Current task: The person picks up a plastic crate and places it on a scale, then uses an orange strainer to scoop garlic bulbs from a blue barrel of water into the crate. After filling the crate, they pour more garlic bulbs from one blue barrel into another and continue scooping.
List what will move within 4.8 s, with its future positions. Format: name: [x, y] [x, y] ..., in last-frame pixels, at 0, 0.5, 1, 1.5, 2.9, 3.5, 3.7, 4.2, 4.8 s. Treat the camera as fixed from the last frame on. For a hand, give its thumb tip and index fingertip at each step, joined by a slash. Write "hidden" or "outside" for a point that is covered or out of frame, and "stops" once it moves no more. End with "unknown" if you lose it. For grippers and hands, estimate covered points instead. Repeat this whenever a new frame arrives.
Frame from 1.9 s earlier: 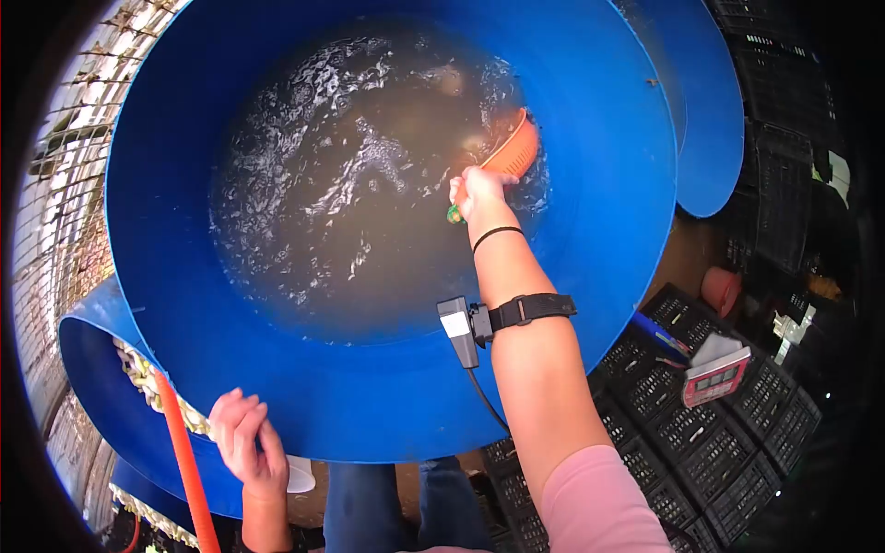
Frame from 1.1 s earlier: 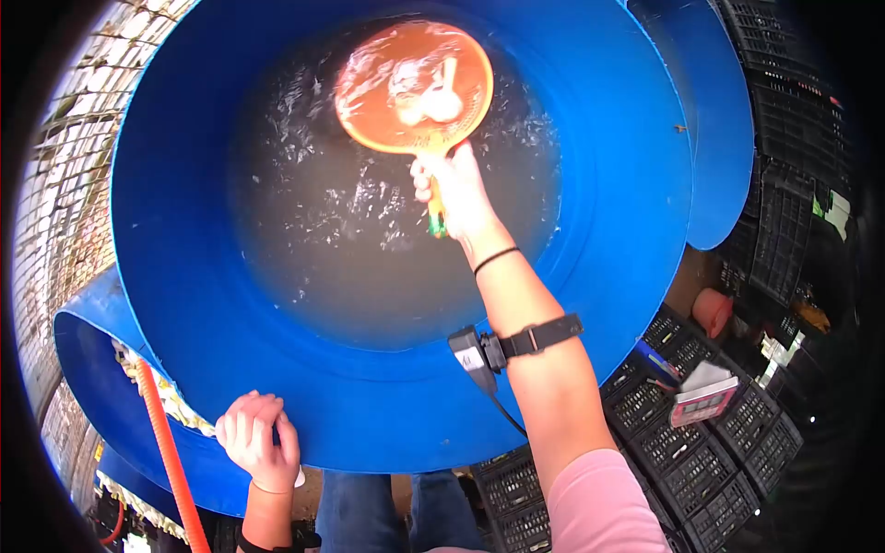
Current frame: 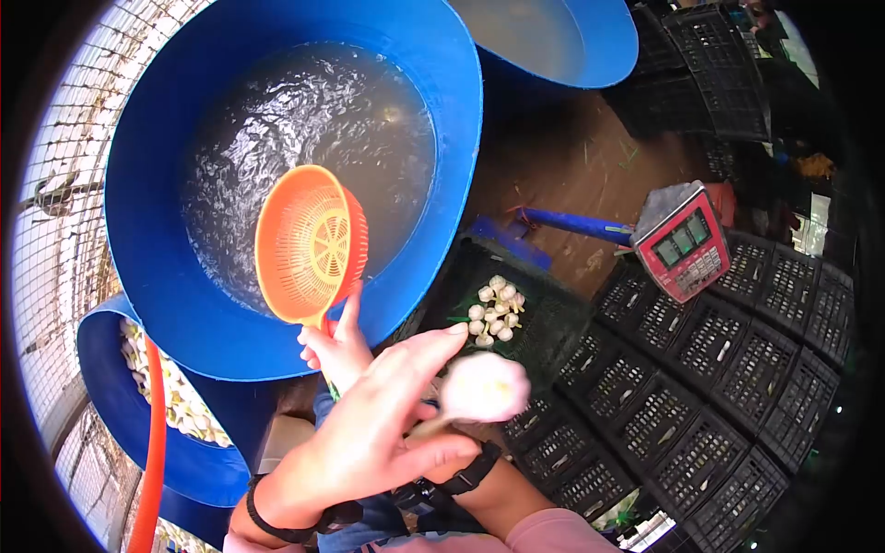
orange plastic strainer: [312, 246] [339, 168] [316, 132] [257, 157] [302, 230] [217, 241] [214, 268] [295, 224] [327, 206]
white garlic bulb with long stem: hidden hidden hidden hidden [169, 327] [180, 336] [209, 315] [254, 307] [476, 344]
white garlic bulb: hidden hidden hidden hidden hidden [217, 257] [226, 293] [255, 278] hidden
left hand: [451, 442]/[426, 320] [240, 334]/[229, 306] [242, 214]/[239, 186] [218, 240]/[223, 240] [189, 327]/[190, 319] [196, 320]/[184, 297] [231, 304]/[218, 279] [233, 258]/[255, 257] [406, 404]/[392, 342]
right hand: [307, 335]/[356, 288] [347, 180]/[341, 186] [322, 169]/[337, 158] [306, 206]/[290, 149] [313, 268]/[320, 257] [267, 263]/[262, 206] [274, 306]/[269, 232] [338, 325]/[367, 246] [337, 303]/[386, 242]

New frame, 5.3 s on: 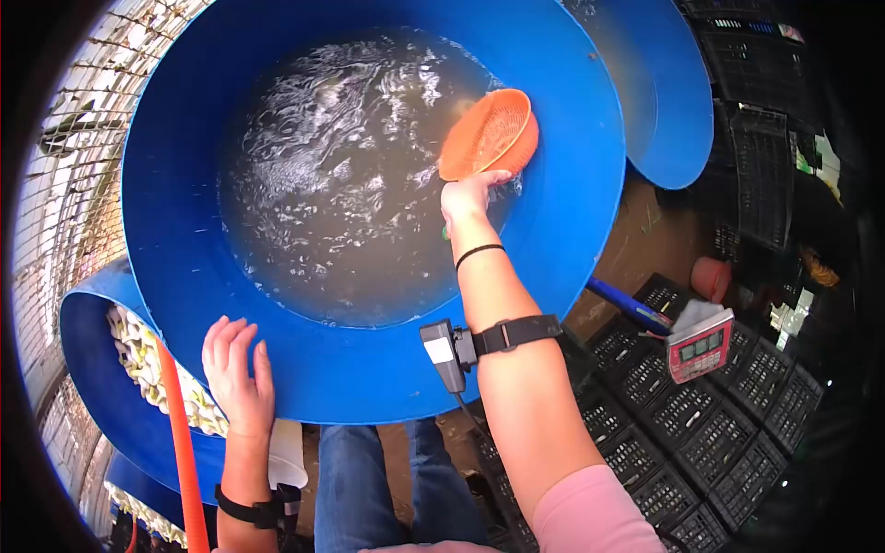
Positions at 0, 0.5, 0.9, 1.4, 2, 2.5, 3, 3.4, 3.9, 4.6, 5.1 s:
orange plastic strainer: [489, 137] [437, 181] [436, 187] [454, 121] [292, 209] [355, 229] [363, 250] [423, 211] [451, 115] [358, 329] [399, 345]
white garlic bulb: hidden hidden hidden [462, 122] [272, 196] [242, 254] [218, 315] [204, 362] hidden hidden [577, 523]
white garlic bulb: hidden hidden hidden hidden hidden hidden hidden hidden [470, 128] [341, 309] [610, 479]
left hand: [254, 349]/[249, 332] [260, 351]/[262, 344] [263, 355]/[264, 346] [264, 354]/[265, 347] [300, 198]/[297, 163] [224, 339]/[223, 324] [230, 356]/[233, 344] [232, 360]/[237, 346] [230, 358]/[234, 345] [343, 317]/[332, 286] [575, 536]/[574, 496]
right hand: [453, 189]/[507, 177] [409, 207]/[418, 208] [443, 190]/[439, 192] [442, 161]/[448, 157] [353, 304]/[373, 218] [361, 281]/[362, 266] [393, 246]/[387, 247] [447, 220]/[442, 220] [450, 166]/[464, 155] [413, 437]/[436, 374] [387, 442]/[408, 391]

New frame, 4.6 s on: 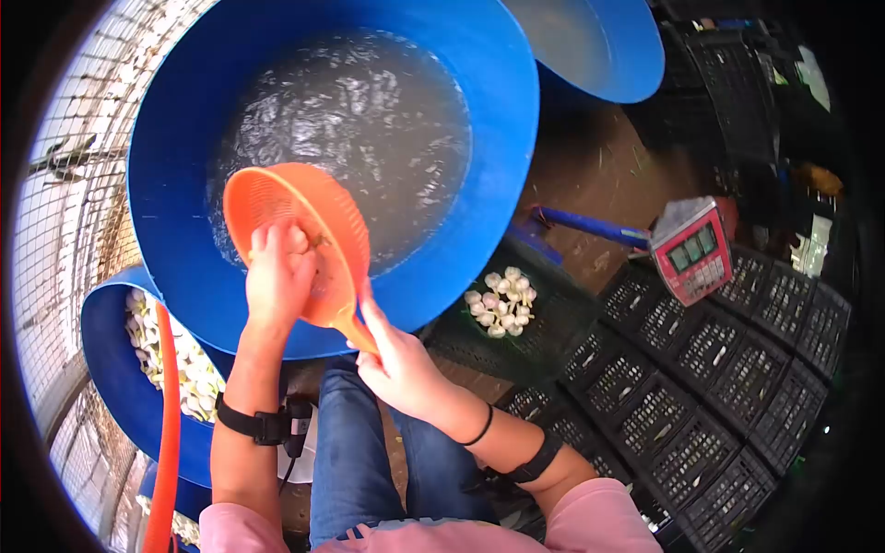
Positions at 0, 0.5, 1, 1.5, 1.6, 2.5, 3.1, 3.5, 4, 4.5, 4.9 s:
orange plastic strainer: [299, 242] [343, 261] [384, 115] [376, 96] [391, 104] [312, 204] [286, 103] [391, 73] [397, 117] [285, 159] [231, 164]
white garlic bulb: [295, 239] [562, 361] hidden hidden hidden hidden hidden hidden hidden hidden hidden
left hand: [297, 246]/[285, 221] [526, 441]/[519, 387] [227, 304]/[226, 292] [243, 314]/[241, 307] [243, 314]/[241, 307] [242, 319]/[240, 310] [245, 317]/[244, 311] [243, 316]/[243, 312] [248, 318]/[247, 311] [245, 318]/[244, 311] [243, 315]/[241, 307]
right hand: [366, 354]/[371, 277] [349, 367]/[363, 312] [394, 215]/[407, 149] [395, 135]/[390, 109] [405, 142]/[403, 117] [311, 245]/[315, 236] [330, 126]/[321, 90] [401, 118]/[405, 86] [376, 153]/[386, 151] [283, 198]/[284, 195] [265, 200]/[269, 161]

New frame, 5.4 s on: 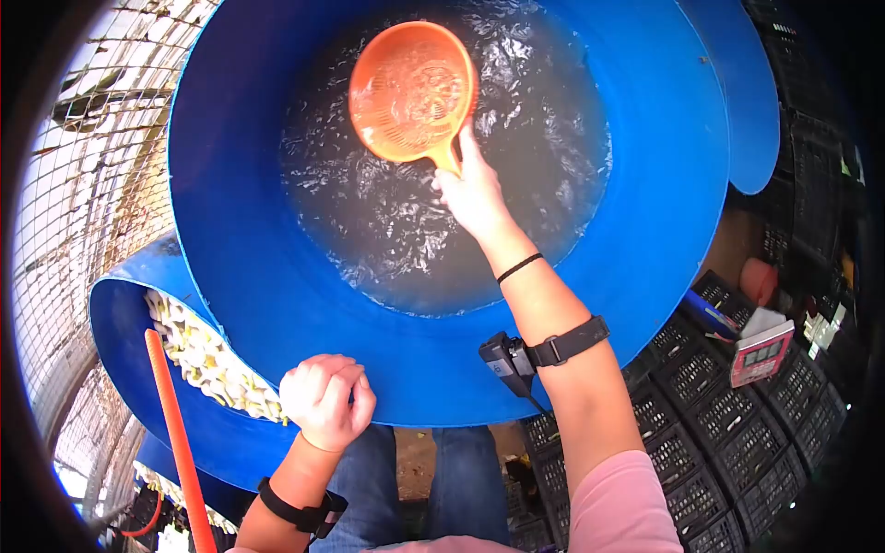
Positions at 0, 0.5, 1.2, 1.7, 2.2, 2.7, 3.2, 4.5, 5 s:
orange plastic strainer: [413, 91] [475, 181] [414, 265] [419, 170] [361, 127] [336, 181] [402, 193] [617, 183] [540, 177]
white garlic bulb with stem: hidden hidden hidden hidden hidden hidden hidden [609, 218] [600, 248]
left hand: [357, 376]/[358, 374] [356, 374]/[360, 373] [379, 294]/[392, 309] [382, 221]/[358, 150] [347, 179]/[345, 181] [340, 209]/[314, 196] [404, 223]/[390, 205] [571, 227]/[561, 205] [476, 239]/[461, 170]
right hand: [442, 177]/[469, 122] [466, 246]/[498, 211] [403, 335]/[406, 303] [698, 211]/[742, 197] [697, 200]/[689, 193] [700, 203]/[692, 197] [700, 203]/[690, 196] [706, 197]/[726, 180] [583, 294]/[595, 248]

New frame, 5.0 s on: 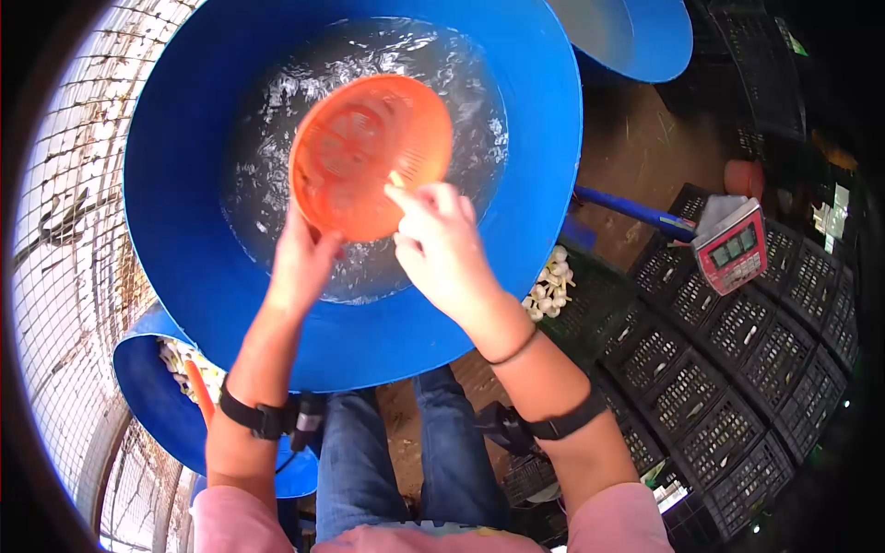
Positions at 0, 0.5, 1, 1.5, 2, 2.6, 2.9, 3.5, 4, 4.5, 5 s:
orange plastic strainer: [371, 156] [256, 116] [266, 178] [329, 230] [425, 152] [378, 188] [293, 248] [277, 172] [362, 109] [362, 130] [341, 230]
left hand: [331, 227]/[304, 181] [213, 161]/[207, 119] [256, 220]/[248, 189] [339, 265]/[332, 252] [394, 189]/[398, 185] [360, 221]/[366, 225] [301, 263]/[307, 268] [307, 143]/[308, 147] [377, 129]/[373, 131] [349, 178]/[343, 169] [327, 256]/[329, 261]
right hand: [415, 240]/[403, 197] [557, 128]/[583, 110] [557, 98]/[555, 96] [556, 97]/[554, 95] [558, 96]/[557, 93] [558, 97]/[558, 94] [559, 98]/[559, 95] [556, 99]/[556, 93] [556, 99]/[557, 97] [560, 99]/[559, 93] [555, 89]/[575, 74]

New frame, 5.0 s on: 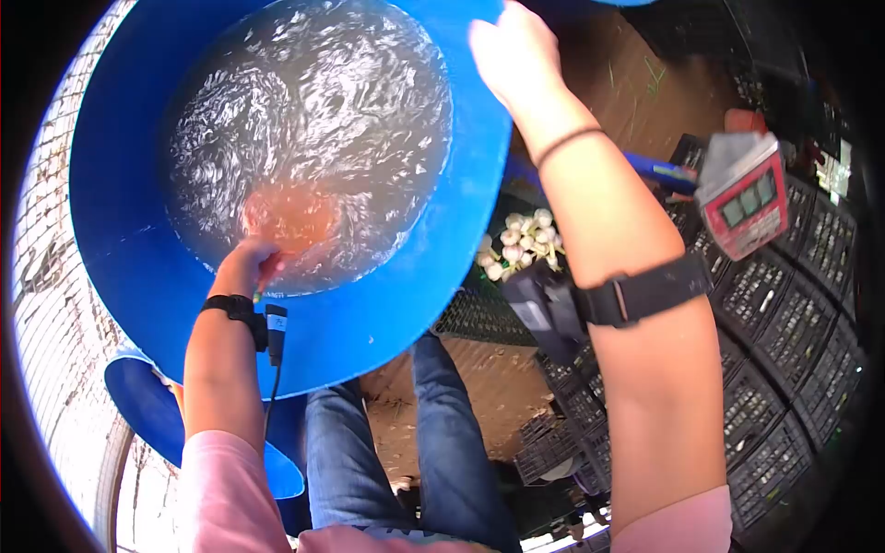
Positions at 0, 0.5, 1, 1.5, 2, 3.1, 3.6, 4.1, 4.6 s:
orange plastic strainer: [290, 221] [250, 176] [279, 169] [253, 246] [233, 358] [275, 541] [183, 455] [207, 483] [209, 477]
left hand: [279, 251]/[281, 255] [256, 213]/[258, 210] [230, 205]/[230, 168] [228, 352]/[206, 312] [257, 460]/[229, 435] outside [255, 487]/[254, 480] [202, 470]/[195, 469] [210, 482]/[208, 481]
right hand: [467, 12]/outside [554, 384]/[558, 370] [524, 462]/[523, 455] [528, 457]/[527, 447] [555, 444]/[552, 435] outside/[319, 550] [212, 475]/[192, 447] [229, 500]/[227, 490] [229, 494]/[228, 485]

